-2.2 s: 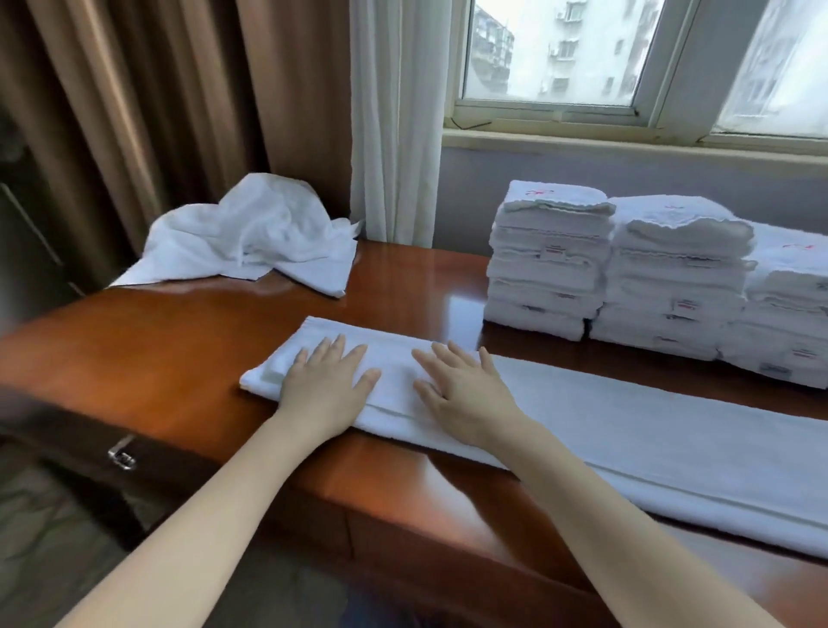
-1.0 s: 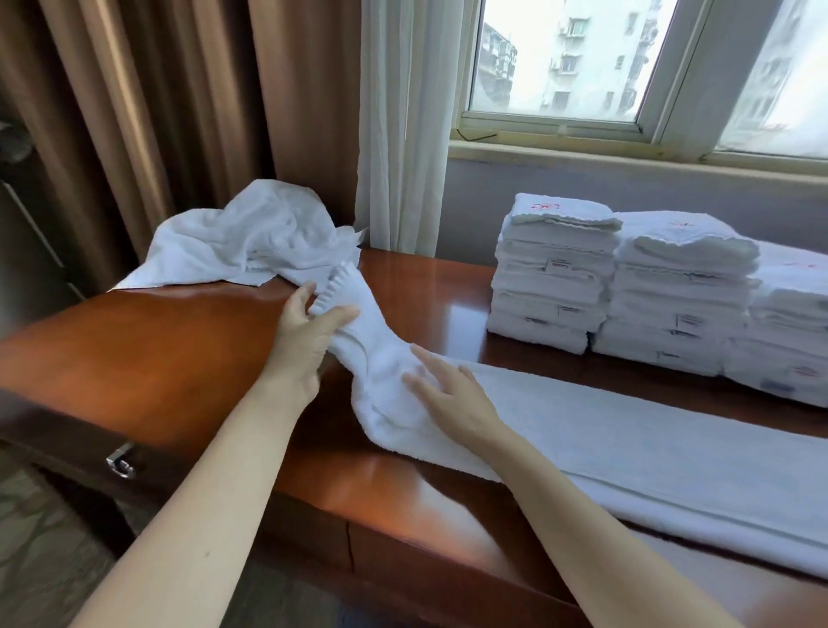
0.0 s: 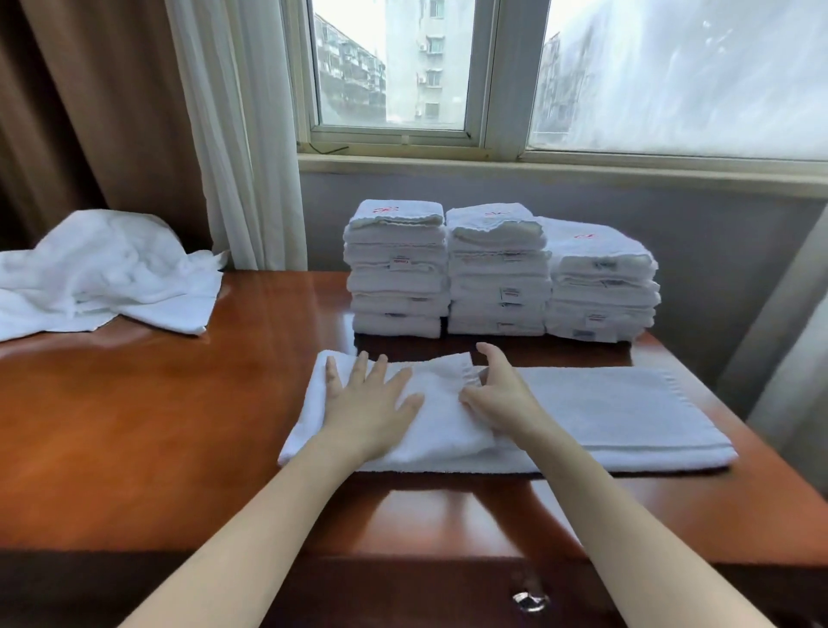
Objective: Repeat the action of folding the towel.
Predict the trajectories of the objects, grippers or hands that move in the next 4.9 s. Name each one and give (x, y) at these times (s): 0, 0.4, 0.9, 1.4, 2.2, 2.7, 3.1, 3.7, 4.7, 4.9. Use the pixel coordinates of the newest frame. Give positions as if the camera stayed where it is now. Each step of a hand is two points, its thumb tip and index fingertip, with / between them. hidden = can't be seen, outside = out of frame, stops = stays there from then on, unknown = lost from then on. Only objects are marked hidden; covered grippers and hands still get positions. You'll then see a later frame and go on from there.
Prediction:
white towel with red flower logo: (530, 414) (528, 416) (459, 413) (422, 416) (410, 418) (423, 425) (365, 401) (307, 410) (349, 415) (359, 432)
left hand: (415, 388)/(408, 362) (420, 391)/(407, 360) (352, 386)/(341, 352) (395, 384)/(391, 355) (564, 426)/(572, 392) (495, 280)/(520, 311) (353, 327)/(364, 312) (237, 374)/(247, 367) (322, 385)/(318, 357) (343, 394)/(320, 374)
right hand: (469, 390)/(475, 343) (433, 396)/(435, 368) (367, 393)/(376, 362) (458, 378)/(453, 347) (594, 414)/(595, 373) (541, 306)/(530, 284) (396, 290)/(384, 259) (318, 385)/(323, 364) (386, 369)/(381, 354) (404, 372)/(406, 341)

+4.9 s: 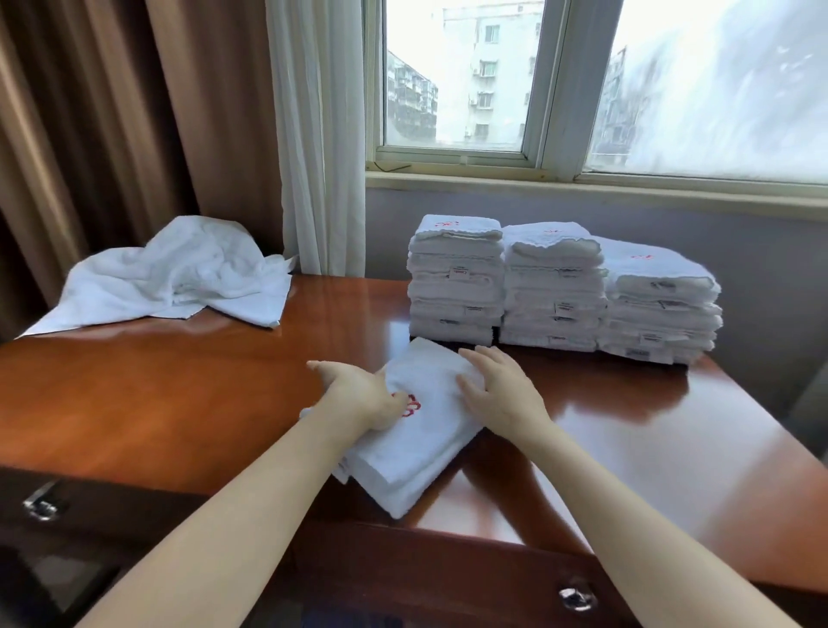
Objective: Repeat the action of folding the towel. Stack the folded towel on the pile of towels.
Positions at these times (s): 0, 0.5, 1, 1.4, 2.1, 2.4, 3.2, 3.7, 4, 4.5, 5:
white towel with red flower logo: (414, 425) (455, 432) (462, 433) (464, 435) (500, 362) (587, 296) (704, 190) (668, 239) (676, 240) stops
left hand: (403, 387)/(380, 369) (421, 428)/(415, 378) (427, 443)/(426, 378) (417, 439)/(429, 380) (434, 388)/(455, 308) (498, 323)/(533, 242) (630, 209)/(642, 161) (611, 240)/(631, 243) (627, 227)/(625, 224) (443, 268)/(432, 232) (223, 323)/(219, 282)
right hand: (460, 373)/(461, 344) (496, 400)/(508, 361) (509, 426)/(504, 366) (518, 438)/(501, 381) (562, 404)/(554, 315) (643, 347)/(642, 255) (751, 210)/(746, 163) (707, 258)/(686, 258) (682, 228)/(675, 210) (493, 245)/(476, 208) (303, 276)/(283, 248)

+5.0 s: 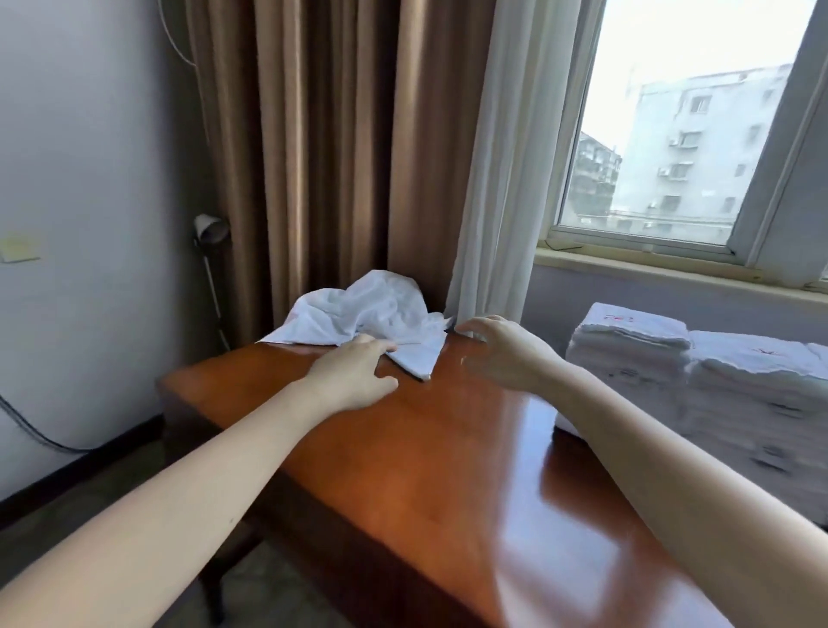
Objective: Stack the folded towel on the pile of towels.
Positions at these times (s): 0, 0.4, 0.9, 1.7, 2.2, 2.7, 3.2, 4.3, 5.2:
white towel with red flower logo: (365, 317) (365, 317) (363, 311) (407, 297) (471, 342) (559, 375) (632, 430) outside outside
left hand: (395, 376)/(398, 339) (373, 353)/(376, 330) (386, 348)/(380, 320) (390, 250)/(395, 260) (428, 189)/(441, 194) (545, 56)/(523, 114) (613, 134)/(594, 123) (674, 566)/(683, 539) (510, 515)/(532, 501)
right hand: (467, 351)/(454, 322) (418, 347)/(411, 325) (401, 342)/(398, 318) (462, 255)/(451, 251) (557, 203)/(541, 191) (801, 58)/(769, 56) (820, 144)/(801, 144) (785, 612)/(763, 569) (548, 566)/(541, 515)

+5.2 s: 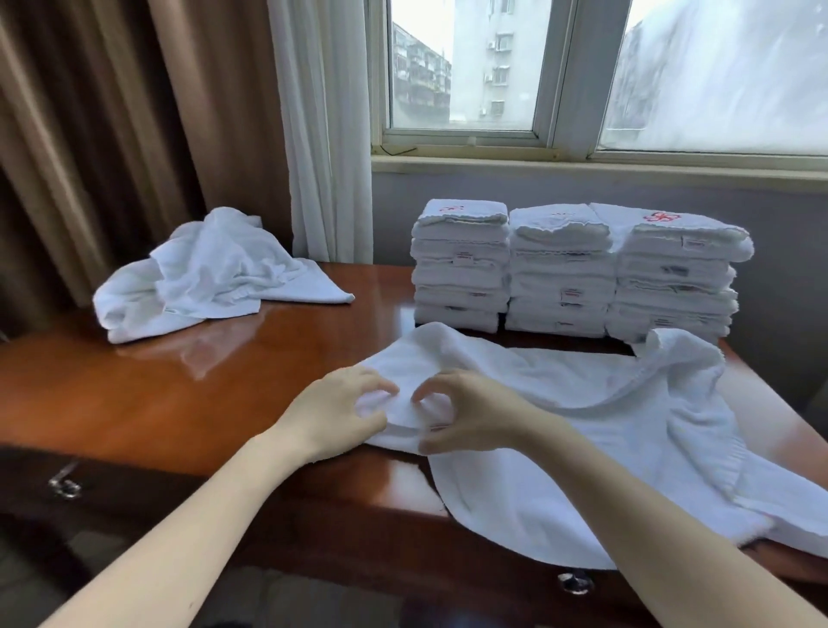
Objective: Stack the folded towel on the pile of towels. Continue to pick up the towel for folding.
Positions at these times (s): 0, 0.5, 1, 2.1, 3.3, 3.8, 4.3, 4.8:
white towel with red flower logo: (569, 434) (543, 445) (518, 429) (531, 441) (509, 294) (469, 446) (432, 439) (457, 426)
left hand: (382, 410)/(401, 391) (365, 343)/(361, 366) (344, 242)/(347, 261) (405, 350)/(423, 318) (393, 219)/(395, 214) (394, 375)/(411, 368) (558, 375)/(560, 359) (636, 356)/(622, 348)
right hand: (421, 439)/(410, 400) (436, 341)/(419, 337) (423, 240)/(403, 234) (494, 386)/(481, 350) (649, 211)/(652, 210) (580, 408)/(586, 410) (633, 366)/(636, 355) (665, 351)/(672, 352)

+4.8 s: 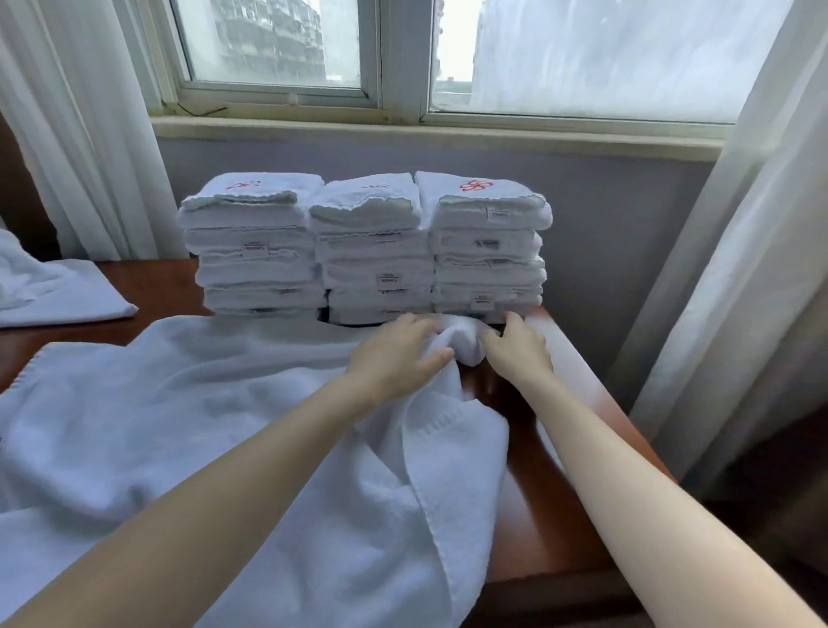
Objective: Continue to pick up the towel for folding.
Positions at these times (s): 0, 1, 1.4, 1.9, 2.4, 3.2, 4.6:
white towel with red flower logo: (265, 460) (358, 434) (352, 470) (307, 489) (293, 478) (312, 488) (225, 441)
left hand: (450, 345)/(443, 334) (434, 272)/(428, 274) (457, 313)/(448, 312) (473, 391)/(444, 410) (468, 397)/(472, 395) (291, 348)/(309, 342) (89, 270)/(75, 252)
right hand: (487, 329)/(497, 326) (577, 266)/(565, 259) (600, 306)/(578, 305) (594, 360)/(580, 387) (508, 407)/(503, 383) (351, 363)/(342, 331) (214, 246)/(207, 254)

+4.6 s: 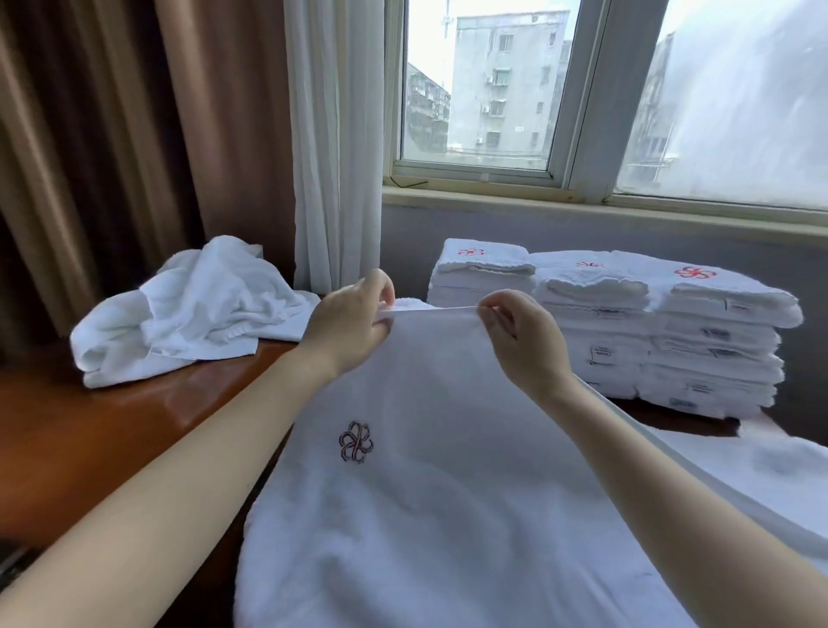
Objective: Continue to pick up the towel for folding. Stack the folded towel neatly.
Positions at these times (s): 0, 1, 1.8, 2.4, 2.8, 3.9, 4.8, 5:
white towel with red flower logo: (492, 479) (542, 542) (496, 523) (454, 485) (449, 495) (461, 497) (461, 516) (461, 516)
left hand: (390, 313)/(387, 298) (304, 399)/(305, 405) (288, 364)/(285, 373) (267, 333)/(256, 356) (278, 380)/(257, 399) (217, 470)/(231, 419) (473, 443)/(482, 416) (559, 471)/(571, 440)
right hand: (488, 307)/(480, 312) (413, 405)/(407, 413) (387, 399)/(369, 385) (363, 361)/(346, 350) (353, 395)/(341, 378) (303, 452)/(298, 436) (546, 456)/(534, 420) (640, 486)/(626, 442)

